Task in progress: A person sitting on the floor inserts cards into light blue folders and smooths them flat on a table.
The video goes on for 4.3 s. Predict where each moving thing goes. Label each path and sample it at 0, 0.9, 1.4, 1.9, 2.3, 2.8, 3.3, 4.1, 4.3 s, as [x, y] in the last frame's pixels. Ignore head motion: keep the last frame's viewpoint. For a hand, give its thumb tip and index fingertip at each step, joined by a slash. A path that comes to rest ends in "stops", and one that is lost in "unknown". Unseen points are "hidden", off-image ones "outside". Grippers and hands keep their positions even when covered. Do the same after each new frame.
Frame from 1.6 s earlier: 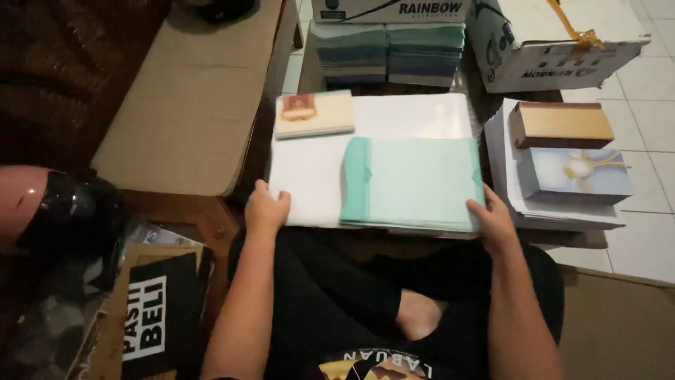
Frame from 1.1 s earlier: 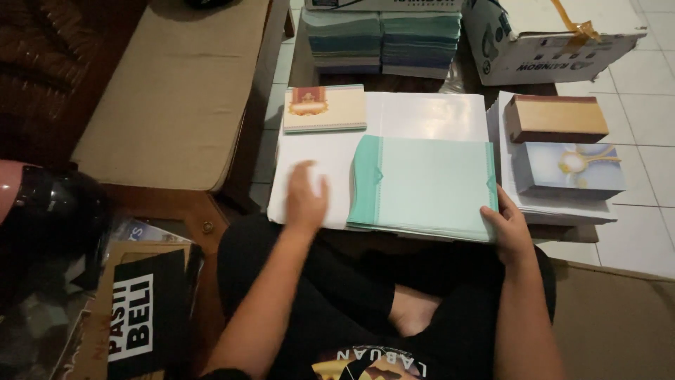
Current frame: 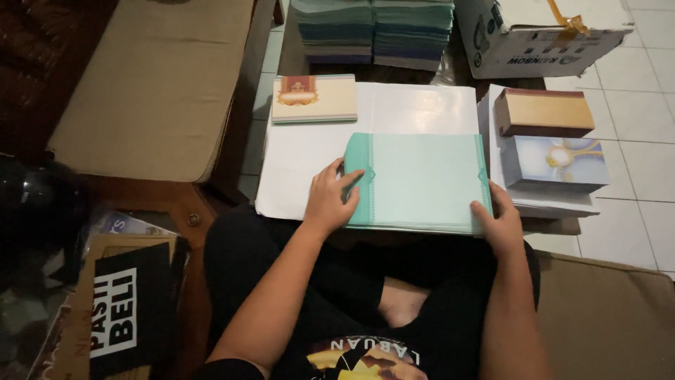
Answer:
teal and cream folding card: [416, 180] [420, 178] [420, 178] [421, 177] [404, 177] [398, 181] stops
left hand: [357, 191]/[363, 172] [428, 185]/[433, 163] [429, 186]/[438, 170] [428, 182]/[431, 165] [375, 141]/[386, 130] [404, 174]/[414, 154] [413, 166]/[417, 144] [421, 152]/[425, 136] [422, 153]/[425, 136]
right hand: [472, 202]/[487, 182] [488, 202]/[494, 181] [469, 215]/[501, 182] [455, 209]/[486, 177] [435, 207]/[428, 188] [429, 208]/[426, 188] [427, 165]/[421, 142] [427, 170]/[426, 145] [429, 204]/[430, 177]

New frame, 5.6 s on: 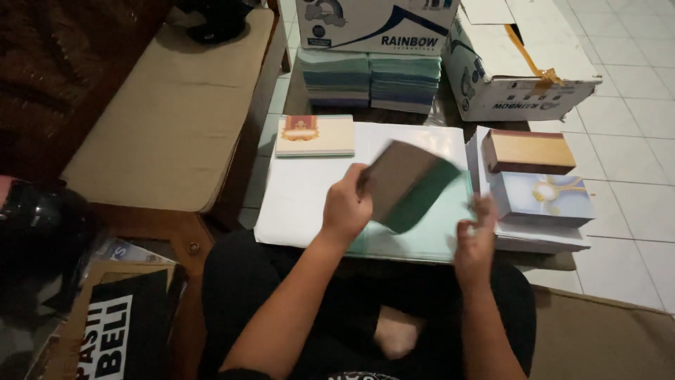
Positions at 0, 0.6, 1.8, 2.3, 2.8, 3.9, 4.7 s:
teal and cream folding card: [407, 185] [386, 211] stops
left hand: [370, 182]/[371, 175] [394, 195]/[393, 173] [397, 204]/[397, 182] [390, 202]/[395, 182] [385, 197]/[393, 184] [410, 207]/[411, 209] [400, 206]/[403, 186]
right hand: [461, 221]/[483, 197] [418, 227]/[404, 220] [416, 229]/[408, 203] [415, 233]/[410, 205] [398, 240]/[407, 214] [425, 228]/[428, 201] [405, 213]/[406, 189]

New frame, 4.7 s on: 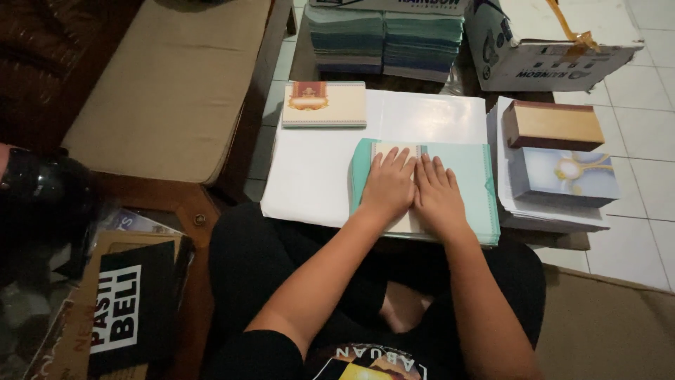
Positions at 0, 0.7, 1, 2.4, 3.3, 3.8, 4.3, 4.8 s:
teal and cream folding card: [400, 189] [399, 188] [396, 188] [395, 189] [413, 157] [322, 103] stops
teal and cream folding card: [469, 188] [469, 188] [469, 188] [469, 188] [469, 188] [469, 188] [424, 186] [427, 187]
left hand: [410, 181]/[415, 160] [405, 177]/[414, 155] [404, 177]/[414, 156] [411, 243]/[427, 215] [364, 175]/[361, 163] [292, 117]/[285, 113] [419, 194]/[422, 176] [432, 205]/[432, 180]
right hand: [415, 189]/[417, 163] [418, 178]/[417, 153] [416, 206]/[419, 181] [441, 182]/[440, 154] [448, 179]/[448, 176] [429, 183]/[426, 176] [430, 182]/[426, 177] [471, 199]/[497, 191]

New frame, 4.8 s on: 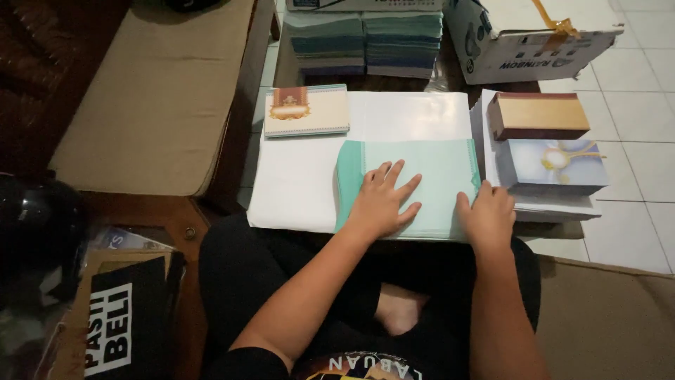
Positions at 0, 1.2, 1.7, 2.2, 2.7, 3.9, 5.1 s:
teal and cream folding card: [409, 189] [395, 187] [390, 187] [392, 187] [390, 187] [392, 186] [389, 124]
left hand: [419, 205]/[419, 179] [408, 193]/[412, 172] [411, 163]/[416, 145] [406, 163]/[409, 144] [405, 162]/[408, 143] [410, 162]/[398, 142] [345, 136]/[346, 137]
right hand: [460, 195]/[485, 186] [421, 180]/[413, 157] [425, 222]/[414, 192] [410, 176]/[415, 151] [416, 195]/[414, 168] [421, 172]/[423, 160] [494, 164]/[448, 152]

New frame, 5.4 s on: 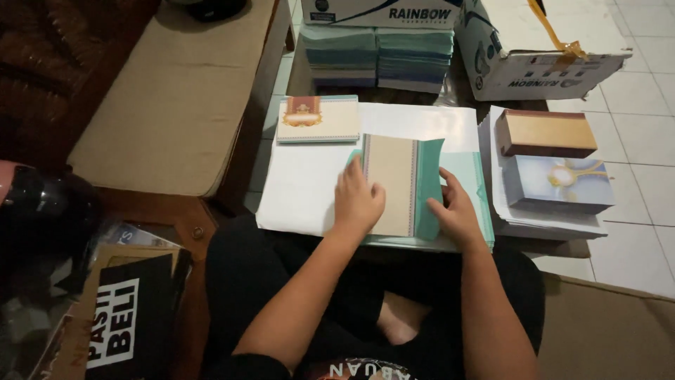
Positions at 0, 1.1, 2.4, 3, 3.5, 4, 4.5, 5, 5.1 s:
teal and cream folding card: [399, 187] [392, 196] [391, 199] [390, 195] [397, 194] [398, 193] [390, 194] stops
left hand: [375, 187]/[360, 156] [403, 194]/[408, 172] [389, 183]/[402, 168] [395, 176]/[400, 181] [403, 179]/[410, 176] [413, 187]/[415, 192] [404, 184]/[415, 173] [400, 186]/[407, 176] [398, 186]/[405, 174]
right hand: [430, 205]/[438, 169] [420, 191]/[412, 164] [422, 245]/[410, 211] [415, 223]/[430, 182] [436, 222]/[440, 186] [441, 206]/[429, 186] [413, 218]/[409, 203] [414, 215]/[410, 188] [417, 218]/[411, 191]

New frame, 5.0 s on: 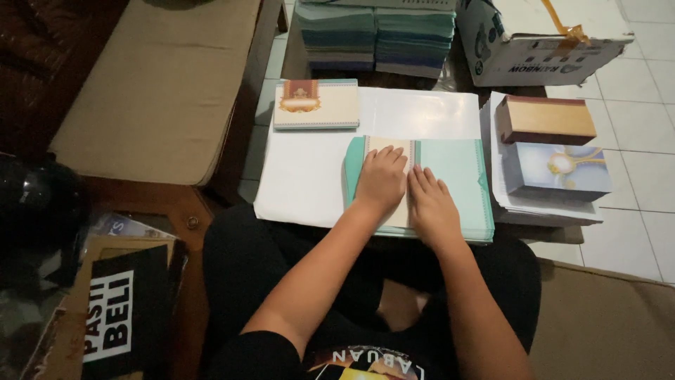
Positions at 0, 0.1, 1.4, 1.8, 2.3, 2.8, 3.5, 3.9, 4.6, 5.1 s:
teal and cream folding card: [391, 184] [391, 184] [392, 185] [391, 182] [390, 183] [387, 176] [419, 176] [423, 161] [316, 101] [314, 103]
left hand: [399, 171]/[406, 161] [397, 172]/[404, 159] [414, 162]/[419, 145] [417, 216]/[426, 190] [413, 234]/[425, 208] [413, 207]/[414, 203] [385, 175]/[376, 157] [389, 183]/[391, 192] [302, 116]/[289, 124] [360, 170]/[343, 155]
right hand: [413, 200]/[409, 173] [415, 204]/[410, 176] [419, 198]/[413, 165] [434, 187]/[433, 152] [443, 177]/[443, 150] [445, 179]/[443, 153] [450, 178]/[451, 172] [465, 172]/[461, 166] [462, 171]/[442, 168] [439, 178]/[425, 176]

